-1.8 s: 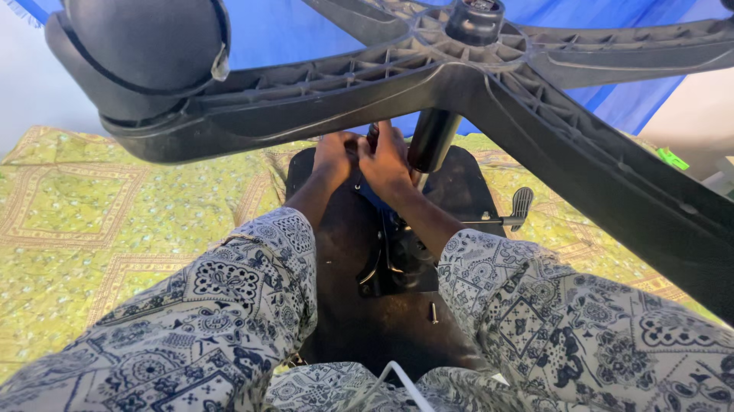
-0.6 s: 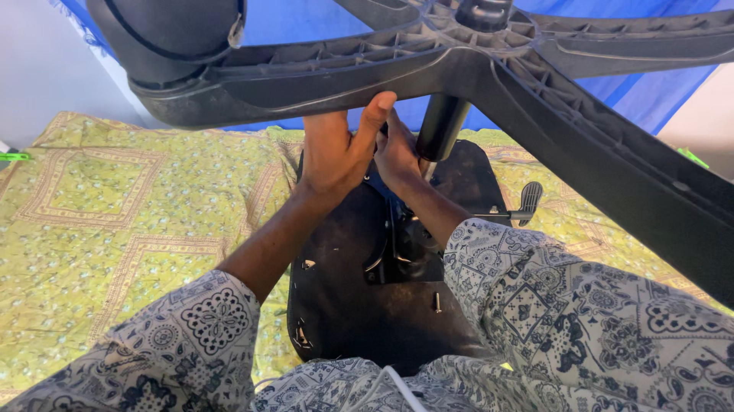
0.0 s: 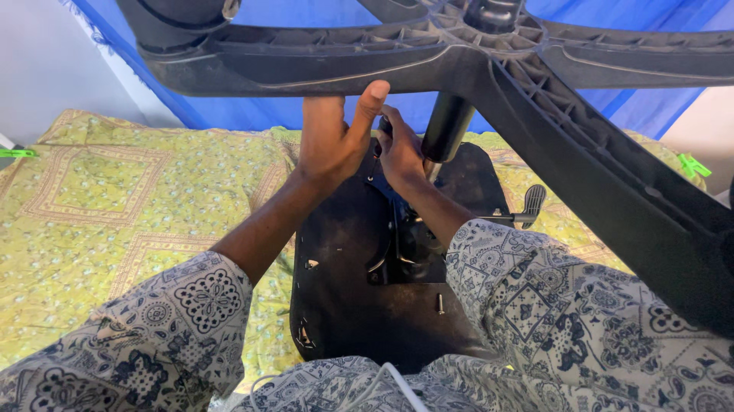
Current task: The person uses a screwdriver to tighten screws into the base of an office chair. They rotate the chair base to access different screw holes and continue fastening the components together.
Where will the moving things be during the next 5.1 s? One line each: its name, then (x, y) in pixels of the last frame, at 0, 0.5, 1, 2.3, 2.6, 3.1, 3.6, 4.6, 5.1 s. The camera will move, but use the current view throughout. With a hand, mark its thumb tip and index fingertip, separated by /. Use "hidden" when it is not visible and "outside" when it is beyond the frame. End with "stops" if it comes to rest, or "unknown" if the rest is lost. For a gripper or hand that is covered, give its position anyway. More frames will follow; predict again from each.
left hand: (382, 87)/(374, 66) (378, 108)/(368, 92) (378, 145)/(378, 135) (380, 144)/(373, 131) (377, 138)/(366, 129) (379, 145)/(372, 133) (380, 146)/(375, 136) (383, 145)/(380, 135) (380, 147)/(373, 138)
right hand: (378, 132)/(377, 106) (378, 134)/(383, 112) (385, 137)/(396, 113) (374, 127)/(390, 107) (374, 130)/(390, 108) (371, 133)/(393, 112) (374, 130)/(392, 109) (376, 131)/(394, 114) (372, 131)/(387, 117)

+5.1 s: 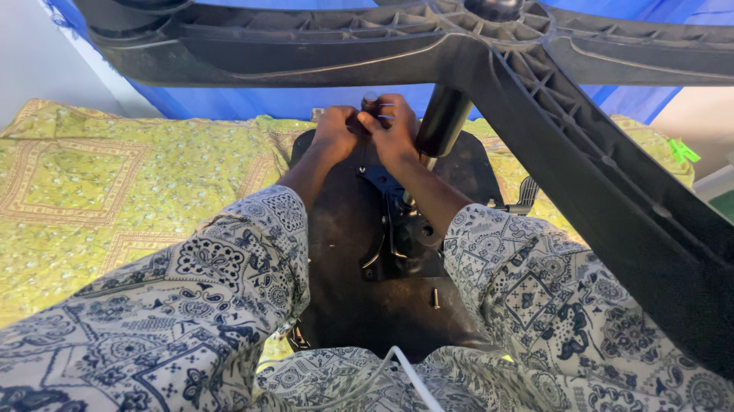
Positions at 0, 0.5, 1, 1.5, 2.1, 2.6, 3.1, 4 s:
left hand: (369, 133)/(362, 124) (358, 126)/(355, 119) (360, 125)/(354, 114) (370, 120)/(365, 113) (366, 125)/(364, 113) (365, 126)/(362, 116) (369, 130)/(364, 118) (354, 115)/(354, 107)
right hand: (359, 116)/(375, 101) (356, 117)/(377, 104) (353, 117)/(374, 101) (360, 109)/(381, 95) (363, 109)/(380, 94) (359, 108)/(379, 95) (356, 109)/(376, 94) (344, 113)/(371, 91)

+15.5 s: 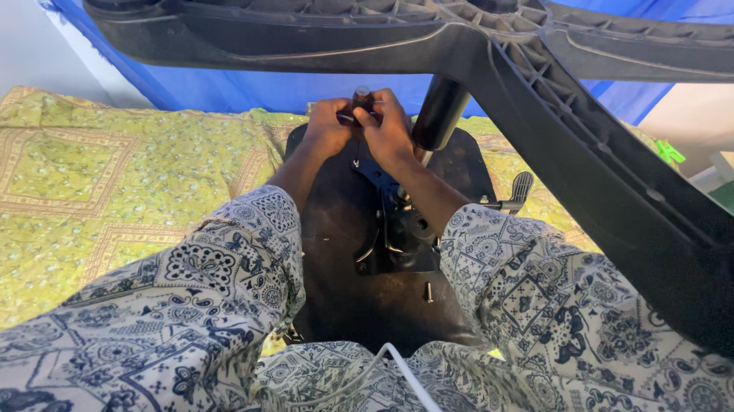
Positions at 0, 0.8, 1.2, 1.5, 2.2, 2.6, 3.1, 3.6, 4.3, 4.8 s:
left hand: (365, 127)/(360, 116) (370, 128)/(367, 116) (359, 124)/(354, 121) (352, 167)/(351, 151) (353, 157)/(345, 152) (354, 160)/(350, 155) (356, 157)/(348, 150) (352, 148)/(347, 147) (351, 151)/(344, 145) (352, 157)/(349, 149)
right hand: (356, 113)/(368, 99) (369, 105)/(384, 86) (367, 105)/(376, 80) (366, 106)/(375, 79) (356, 110)/(363, 77) (362, 107)/(362, 74) (361, 119)/(368, 77) (350, 104)/(356, 68) (356, 100)/(345, 80) (349, 96)/(350, 74)

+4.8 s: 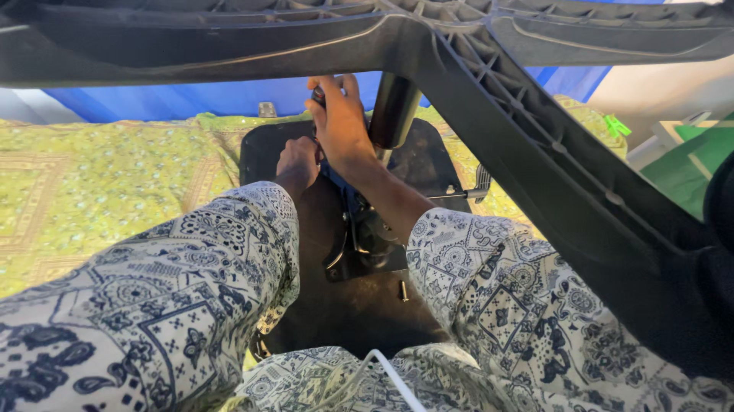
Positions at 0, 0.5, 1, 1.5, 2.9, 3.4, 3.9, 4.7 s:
black five-legged wheeled chair base: (434, 15) (434, 15) (434, 15) (434, 15) (434, 15) (434, 15) (434, 15) (338, 1)
dark-handled screwdriver: (319, 113) (319, 115) (324, 117) (315, 116) (299, 254) (355, 268) (397, 250) hidden
left hand: (319, 164)/(316, 157) (317, 163)/(312, 153) (321, 173)/(319, 164) (320, 170)/(315, 165) (283, 228)/(287, 221) (331, 277)/(328, 285) (362, 251)/(370, 242) (302, 127)/(374, 149)
right hand: (311, 104)/(309, 82) (309, 105)/(309, 86) (313, 110)/(322, 95) (305, 115)/(313, 86) (300, 269)/(306, 249) (337, 297)/(347, 282) (382, 272)/(390, 267) (396, 256)/(408, 244)

